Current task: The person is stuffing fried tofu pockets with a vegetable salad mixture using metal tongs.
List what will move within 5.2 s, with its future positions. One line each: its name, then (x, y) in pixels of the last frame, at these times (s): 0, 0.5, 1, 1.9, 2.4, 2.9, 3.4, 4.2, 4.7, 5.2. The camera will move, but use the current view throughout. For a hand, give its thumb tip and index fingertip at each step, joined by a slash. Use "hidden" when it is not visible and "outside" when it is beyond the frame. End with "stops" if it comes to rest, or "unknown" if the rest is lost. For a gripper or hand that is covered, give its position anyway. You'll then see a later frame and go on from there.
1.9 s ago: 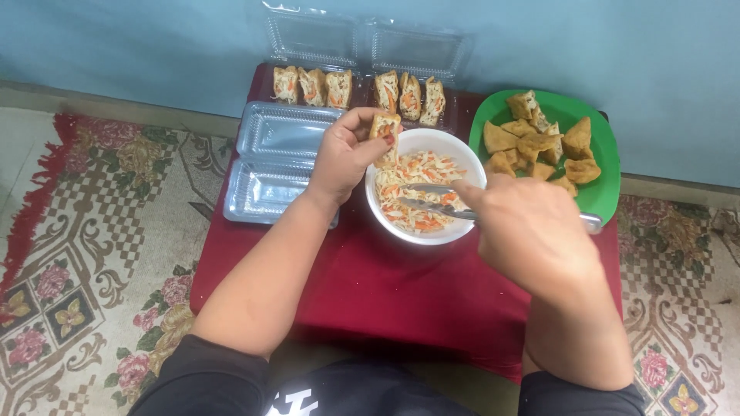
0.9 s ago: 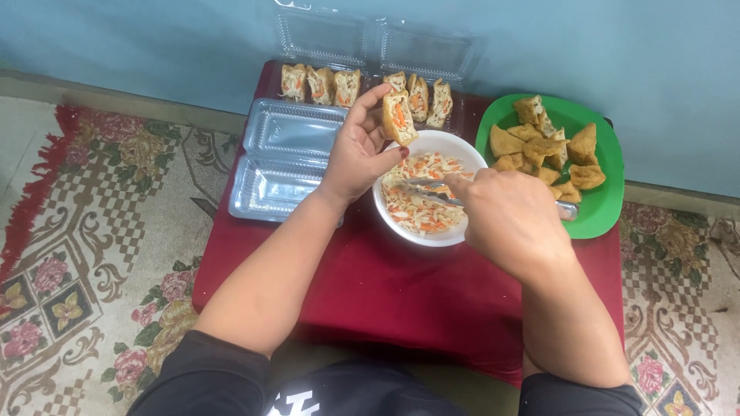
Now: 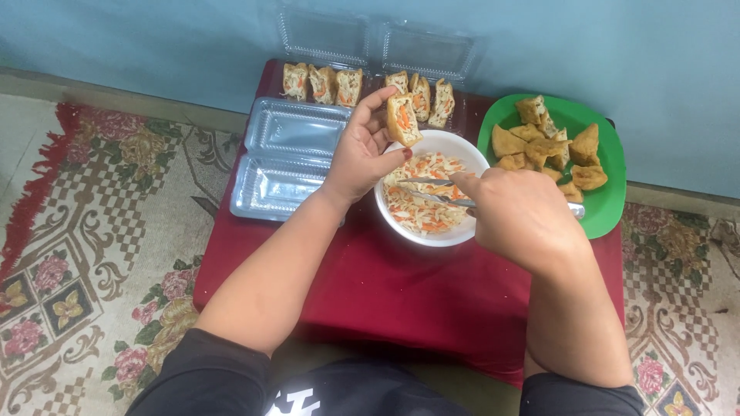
stuffed fried tofu pocket: (402, 120) (402, 120) (416, 143) (418, 149) (403, 145) (401, 148) (401, 140) (391, 124) (392, 127) (393, 129)
metal tongs: (468, 195) (503, 193) (517, 148) (518, 159) (548, 161) (527, 200) (506, 213) (469, 204) (515, 203) (447, 205)
left hand: (404, 159)/(393, 90) (402, 160)/(393, 90) (400, 181)/(423, 114) (407, 187)/(426, 117) (391, 145)/(401, 116) (395, 148)/(401, 120) (405, 147)/(406, 116) (402, 158)/(374, 92) (396, 161)/(377, 98) (403, 158)/(378, 98)
right hand: (488, 212)/(472, 184) (536, 205)/(507, 184) (548, 149)/(517, 132) (556, 171)/(518, 138) (578, 181)/(552, 135) (547, 220)/(531, 173) (523, 241)/(509, 201) (474, 227)/(463, 182) (549, 228)/(515, 177) (467, 213)/(461, 193)

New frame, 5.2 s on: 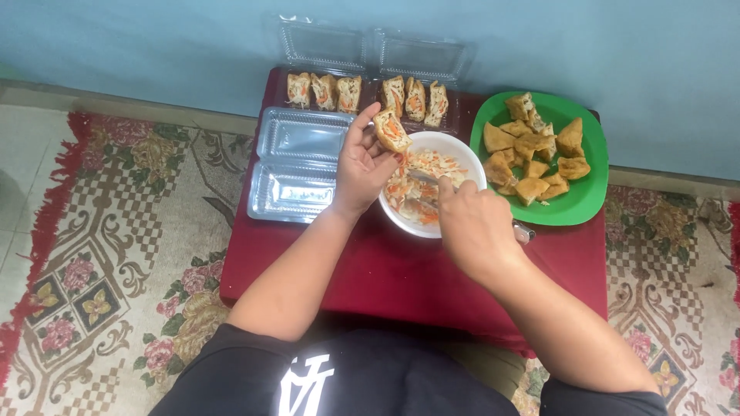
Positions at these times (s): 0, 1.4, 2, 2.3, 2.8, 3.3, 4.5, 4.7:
stuffed fried tofu pocket: (391, 132) (391, 132) (396, 134) (396, 136) (402, 136) (411, 147) (416, 151) (416, 153)
metal tongs: (442, 198) (486, 195) (501, 199) (485, 200) (493, 196) (482, 180) stops
left hand: (401, 157)/(376, 105) (402, 159)/(377, 107) (405, 161)/(382, 107) (409, 163)/(382, 109) (419, 168)/(390, 110) (425, 179)/(406, 115) (427, 186)/(414, 121) (428, 188)/(417, 124)
right hand: (459, 204)/(454, 187) (498, 215)/(481, 176) (518, 219)/(501, 185) (502, 214)/(482, 185) (516, 219)/(495, 190) (494, 207)/(481, 166) (498, 192)/(480, 168) (498, 198)/(482, 171)

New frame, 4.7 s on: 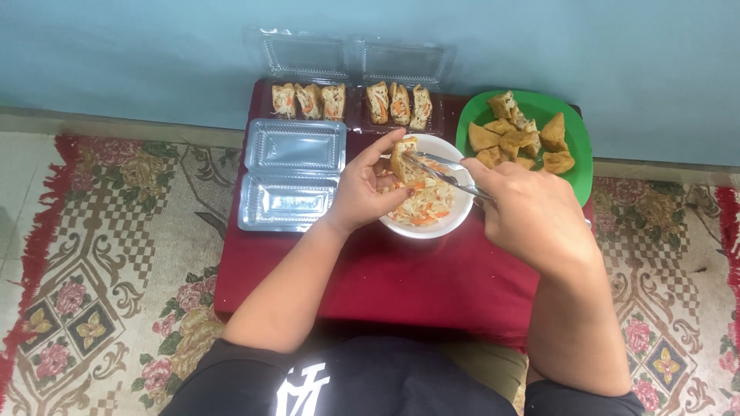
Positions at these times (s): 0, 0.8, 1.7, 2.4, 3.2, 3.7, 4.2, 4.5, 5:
stuffed fried tofu pocket: (405, 161) (406, 161) (407, 163) (405, 161) (396, 157) (386, 157) (389, 154) stops
metal tongs: (473, 184) (475, 183) (486, 179) (477, 192) (496, 188) (481, 182) (477, 187) (482, 189) (494, 181)
left hand: (418, 195)/(403, 132) (409, 195)/(403, 134) (408, 195)/(403, 134) (408, 194)/(403, 134) (385, 163)/(390, 128) (384, 157)/(381, 134) (389, 159)/(384, 127) (393, 171)/(382, 122) (394, 183)/(388, 123)
right hand: (488, 202)/(470, 176) (489, 196)/(467, 159) (510, 195)/(484, 160) (500, 210)/(473, 170) (518, 216)/(498, 170) (492, 197)/(478, 167) (489, 202)/(475, 175) (494, 203)/(476, 178) (524, 202)/(491, 159)

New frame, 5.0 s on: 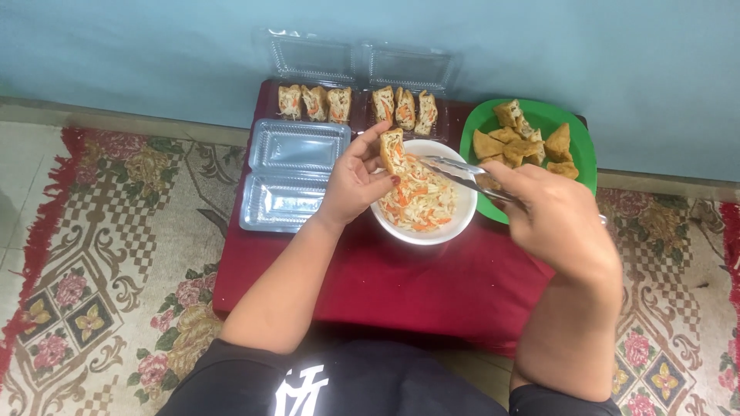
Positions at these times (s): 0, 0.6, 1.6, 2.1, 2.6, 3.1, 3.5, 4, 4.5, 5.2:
metal tongs: (491, 185) (462, 181) (481, 190) (485, 194) (472, 190) (475, 191) (467, 186) (450, 182) (473, 183) (474, 188)
left hand: (393, 184)/(389, 125) (404, 183)/(390, 125) (385, 162)/(382, 133) (395, 172)/(390, 130) (388, 166)/(384, 122) (385, 170)/(381, 120) (386, 171)/(385, 121) (385, 172)/(385, 123) (383, 157)/(381, 133) (381, 155)/(382, 137)
right hand: (520, 207)/(489, 164) (473, 193)/(461, 169) (494, 212)/(481, 180) (500, 216)/(485, 182) (484, 207)/(469, 175) (488, 207)/(475, 178) (474, 211)/(465, 175) (454, 207)/(454, 172) (470, 210)/(471, 172) (476, 214)/(476, 175)

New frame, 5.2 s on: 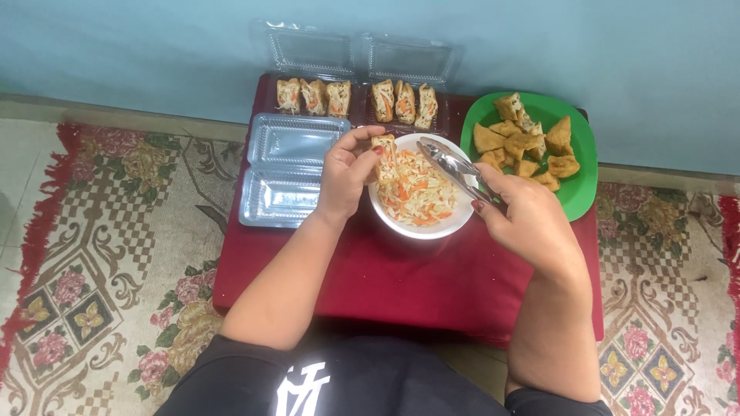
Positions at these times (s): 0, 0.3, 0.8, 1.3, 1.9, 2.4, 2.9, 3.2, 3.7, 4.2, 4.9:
metal tongs: (474, 184) (474, 184) (481, 195) (471, 194) (489, 185) (468, 181) (482, 185) (472, 184) (484, 185) (466, 187) (453, 180)
right hand: (476, 210)/(476, 171) (476, 212)/(476, 171) (491, 214)/(478, 179) (480, 213)/(467, 181) (500, 208)/(488, 170) (469, 199)/(462, 170) (496, 204)/(482, 176) (483, 202)/(470, 173) (498, 207)/(484, 174) (462, 209)/(457, 173) (453, 204)/(456, 167)

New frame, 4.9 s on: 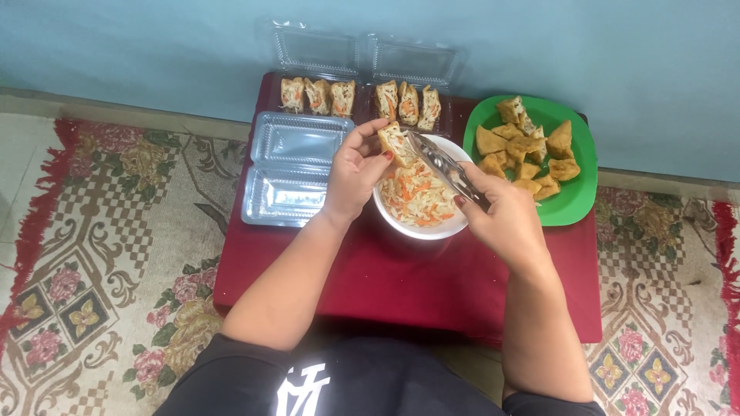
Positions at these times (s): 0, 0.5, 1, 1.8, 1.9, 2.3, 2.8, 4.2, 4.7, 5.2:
stuffed fried tofu pocket: (395, 144) (396, 147) (391, 150) (393, 154) (396, 157) (391, 154) (393, 158) (392, 139) (383, 108) (393, 122)
metal tongs: (459, 181) (470, 185) (487, 188) (490, 192) (490, 192) (492, 177) (502, 146) (514, 149) (518, 152) (505, 177)
left hand: (396, 156)/(390, 122) (392, 154)/(389, 124) (401, 158)/(393, 131) (400, 158)/(394, 138) (397, 155)/(394, 136) (402, 164)/(395, 136) (400, 165)/(394, 134) (387, 166)/(386, 110) (387, 147)/(371, 77) (401, 157)/(385, 95)
right hand: (458, 205)/(463, 169) (472, 210)/(469, 172) (490, 217)/(491, 174) (491, 220)/(490, 176) (493, 220)/(491, 176) (490, 202)/(497, 162) (482, 165)/(515, 131) (499, 168)/(525, 138) (530, 184)/(534, 134) (522, 200)/(502, 158)

